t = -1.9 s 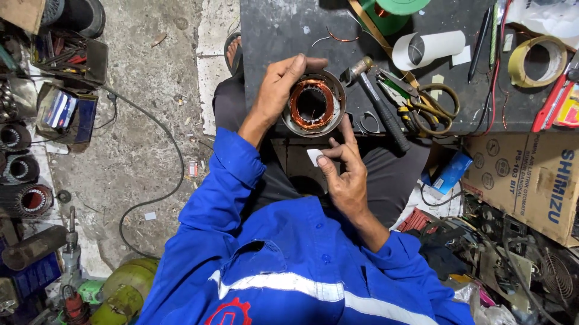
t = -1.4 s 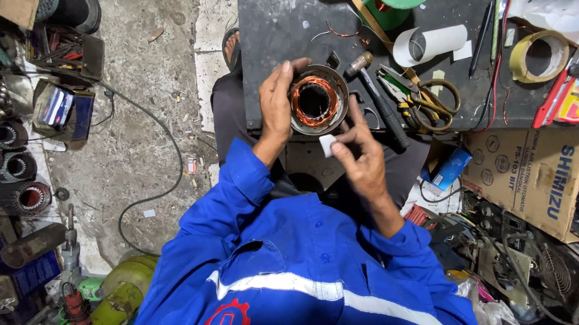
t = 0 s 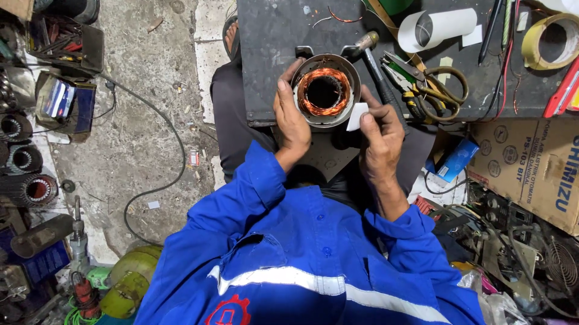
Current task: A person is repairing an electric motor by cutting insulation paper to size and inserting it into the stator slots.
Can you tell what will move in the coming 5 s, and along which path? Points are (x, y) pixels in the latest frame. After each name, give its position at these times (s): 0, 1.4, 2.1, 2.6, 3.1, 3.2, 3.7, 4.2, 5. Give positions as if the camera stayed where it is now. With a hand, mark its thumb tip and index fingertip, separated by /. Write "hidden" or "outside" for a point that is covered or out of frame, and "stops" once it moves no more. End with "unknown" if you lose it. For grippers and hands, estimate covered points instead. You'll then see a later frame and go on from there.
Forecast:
small white insulation paper piece: (357, 116) (381, 136) (376, 131) (383, 100) (347, 84) (347, 84) (347, 82) (356, 75) (359, 140)
left hand: (280, 83)/(299, 63) (343, 118)/(334, 110) (338, 112)/(332, 115) (339, 110)/(333, 116) (335, 112)/(332, 117) (334, 112)/(333, 117) (335, 110)/(327, 119) (337, 111)/(331, 117) (363, 154)/(351, 118)
right hand: (364, 116)/(366, 117) (387, 136)/(386, 134) (380, 132)/(382, 129) (368, 105)/(374, 102) (356, 98)/(362, 102) (352, 96)/(363, 102) (349, 94)/(361, 96) (356, 96)/(349, 85) (361, 148)/(369, 144)

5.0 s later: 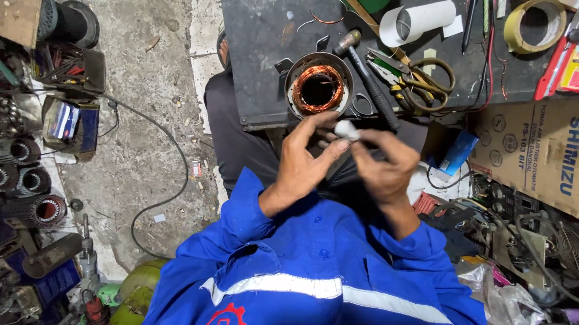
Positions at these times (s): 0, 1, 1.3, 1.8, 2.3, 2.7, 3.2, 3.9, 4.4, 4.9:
small white insulation paper piece: (346, 131) (333, 136) (374, 119) (357, 115) (356, 109) (361, 86) (354, 93) (337, 83) (341, 85) (340, 88)
left hand: (349, 144)/(335, 110) (321, 127)/(333, 116) (321, 117)/(324, 102) (334, 128)/(311, 60) (330, 126)/(314, 55) (337, 125)/(300, 58) (348, 106)/(362, 77) (330, 92)/(335, 62) (332, 103)/(333, 48) (324, 106)/(330, 51)
right hand: (349, 140)/(356, 135) (340, 140)/(339, 139) (375, 116)/(372, 113) (354, 110)/(353, 101) (354, 106)/(352, 106) (361, 80)/(358, 83) (357, 85)/(360, 81) (357, 88)/(359, 79) (360, 88)/(354, 83) (357, 93)/(355, 93)

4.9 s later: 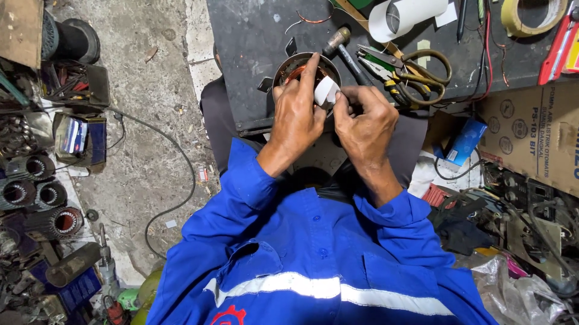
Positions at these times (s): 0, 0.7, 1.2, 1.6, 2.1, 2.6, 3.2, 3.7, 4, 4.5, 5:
small white insulation paper piece: (327, 92) (323, 91) (329, 95) (324, 95) (322, 92) (325, 80) (312, 70) (305, 70) (303, 77) (304, 74) (305, 69)
left hand: (314, 109)/(314, 56) (325, 100)/(317, 56) (314, 111)/(319, 59) (318, 106)/(319, 60) (311, 111)/(316, 58) (306, 81)/(307, 55) (289, 76)/(301, 61) (269, 76)/(267, 71) (293, 94)/(282, 86) (296, 87)/(295, 68) (293, 88)/(290, 68)
right hand: (343, 96)/(341, 96) (337, 97)/(338, 102) (344, 99)/(348, 108) (338, 102)/(338, 108) (333, 99)/(335, 109) (333, 96)/(336, 103) (320, 78)/(324, 66) (318, 74)/(320, 73) (320, 73)/(317, 71) (319, 76)/(325, 73) (316, 74)/(324, 77)

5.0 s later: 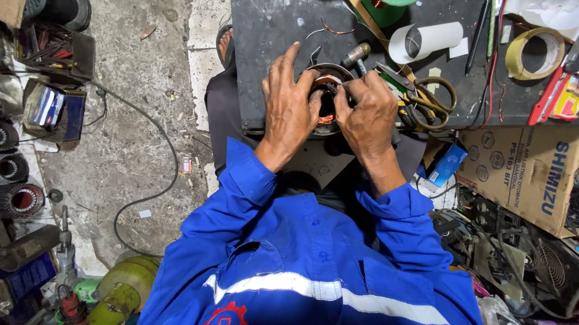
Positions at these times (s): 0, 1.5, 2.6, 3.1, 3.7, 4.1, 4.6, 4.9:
left hand: (313, 95)/(315, 75) (301, 81)/(299, 73) (305, 90)/(307, 88) (308, 45)/(310, 46) (300, 112)/(300, 79) (322, 92)/(309, 50) (309, 96)/(324, 70) (315, 93)/(316, 75)
right hand: (341, 86)/(349, 90) (343, 78)/(345, 79) (341, 73)/(340, 78) (343, 76)/(345, 77) (344, 78)/(345, 79) stops

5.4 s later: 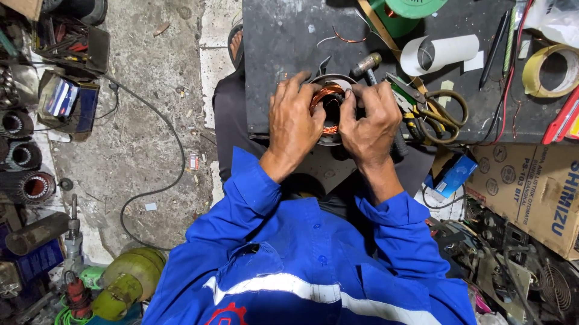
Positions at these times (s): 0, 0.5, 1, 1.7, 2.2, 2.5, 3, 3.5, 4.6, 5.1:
small white insulation paper piece: (342, 85) (339, 87) (333, 88) (329, 86) (328, 90) (330, 88) (330, 89) (330, 88) hidden hidden
left hand: (317, 107)/(319, 92) (316, 106)/(320, 95) (315, 105)/(319, 97) (315, 104)/(319, 97) (314, 105)/(319, 98) (315, 105)/(317, 101) (316, 104)/(317, 100) (317, 104)/(320, 98) (317, 110)/(327, 88) (324, 100)/(328, 84)
right hand: (353, 93)/(351, 92) (351, 93)/(348, 92) (346, 91)/(344, 92) (344, 89)/(340, 88) (342, 90)/(333, 91) (344, 90)/(343, 87) (341, 91)/(342, 88) (343, 89)/(342, 86) (344, 95)/(347, 85) (357, 106)/(356, 104)

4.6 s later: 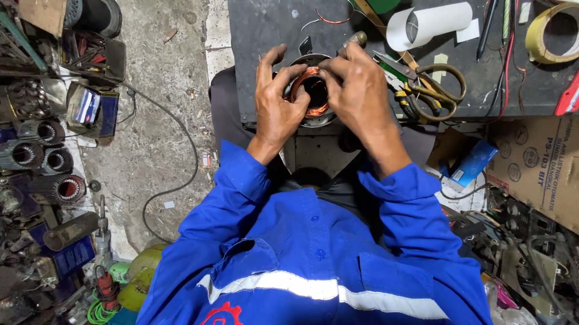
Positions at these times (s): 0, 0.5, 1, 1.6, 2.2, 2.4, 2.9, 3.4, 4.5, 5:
left hand: (297, 90)/(304, 68) (302, 80)/(304, 63) (311, 73)/(311, 66) (312, 71)/(312, 65) (315, 71)/(313, 65) (314, 70)/(313, 63) (317, 66)/(316, 61) (334, 124)/(314, 76) (330, 108)/(326, 114) (325, 107)/(324, 115)
right hand: (322, 73)/(325, 63) (332, 82)/(333, 80) (331, 82)/(336, 83) (330, 85)/(333, 84) (332, 86)/(331, 84) (331, 86)/(334, 81) (343, 93)/(339, 85) (350, 95)/(344, 88) (348, 96)/(344, 88) (341, 97)/(341, 88)

